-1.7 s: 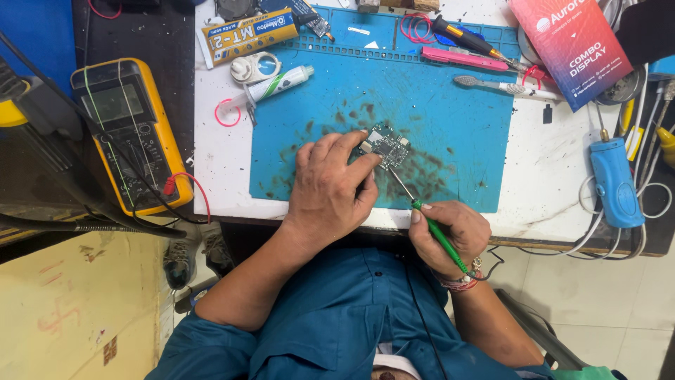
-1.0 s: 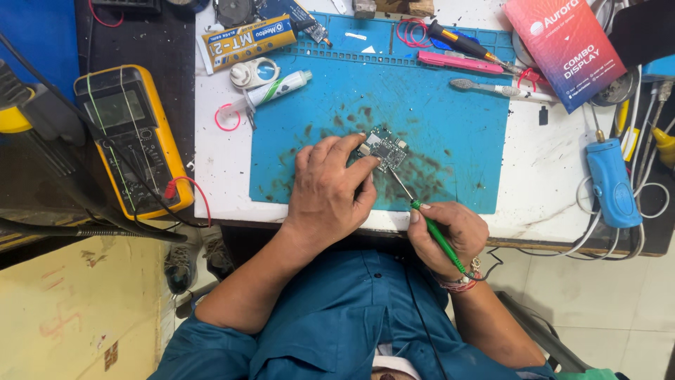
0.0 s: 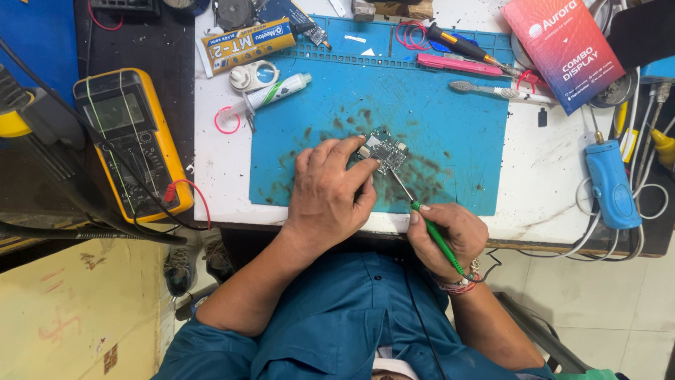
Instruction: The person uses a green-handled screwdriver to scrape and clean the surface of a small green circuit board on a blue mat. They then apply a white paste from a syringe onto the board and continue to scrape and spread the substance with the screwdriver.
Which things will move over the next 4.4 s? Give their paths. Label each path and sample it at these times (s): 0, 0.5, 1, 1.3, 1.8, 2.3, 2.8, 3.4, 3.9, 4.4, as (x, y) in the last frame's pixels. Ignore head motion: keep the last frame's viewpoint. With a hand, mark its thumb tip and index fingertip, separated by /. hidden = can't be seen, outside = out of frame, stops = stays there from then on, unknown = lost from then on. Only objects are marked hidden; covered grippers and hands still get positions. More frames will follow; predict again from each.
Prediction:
left hand: (370, 182)/(374, 162) (370, 182)/(375, 162) (370, 182)/(374, 162) (370, 183)/(374, 163) (370, 182)/(375, 162) (370, 183)/(375, 163) (370, 182)/(375, 162) (370, 184)/(376, 165) outside outside
right hand: (416, 210)/(425, 209) (415, 210)/(425, 208) (415, 211)/(424, 210) (415, 210)/(424, 208) (416, 211)/(425, 210) (415, 210)/(424, 209) (414, 211)/(424, 210) (417, 214)/(426, 213) (424, 211)/(431, 207) (426, 220)/(436, 216)

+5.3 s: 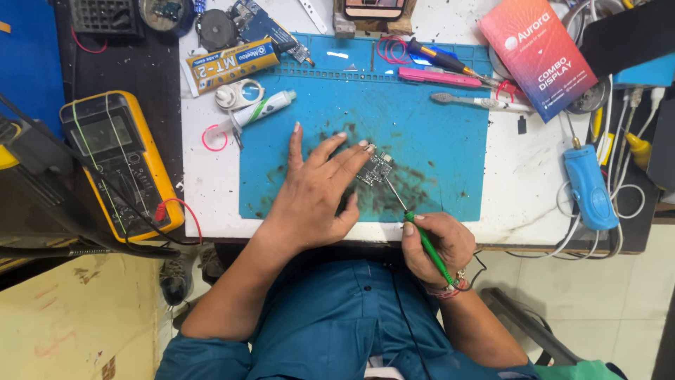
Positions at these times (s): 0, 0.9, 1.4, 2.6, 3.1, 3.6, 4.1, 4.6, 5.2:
left hand: (348, 199)/(367, 152) (364, 201)/(364, 166) (366, 202)/(364, 174) (366, 200)/(365, 173) unknown

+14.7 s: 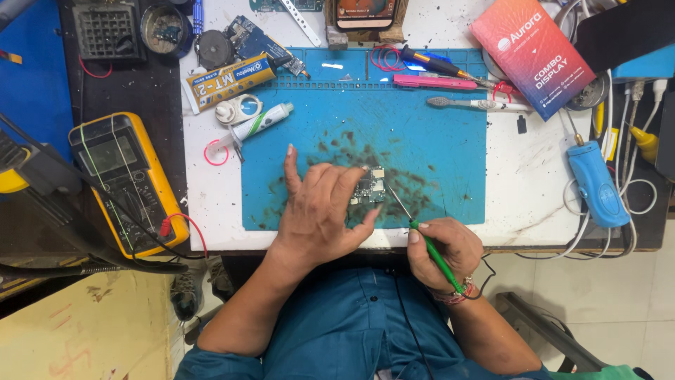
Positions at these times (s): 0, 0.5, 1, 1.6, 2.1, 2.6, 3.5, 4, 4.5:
green-handled screwdriver: (426, 241) (422, 228) stops
left hand: (371, 214)/(362, 167) (371, 216)/(362, 188) (372, 217)/(363, 195) stops
right hand: (416, 229)/(425, 226) (411, 220)/(419, 213) (400, 219)/(409, 216) stops

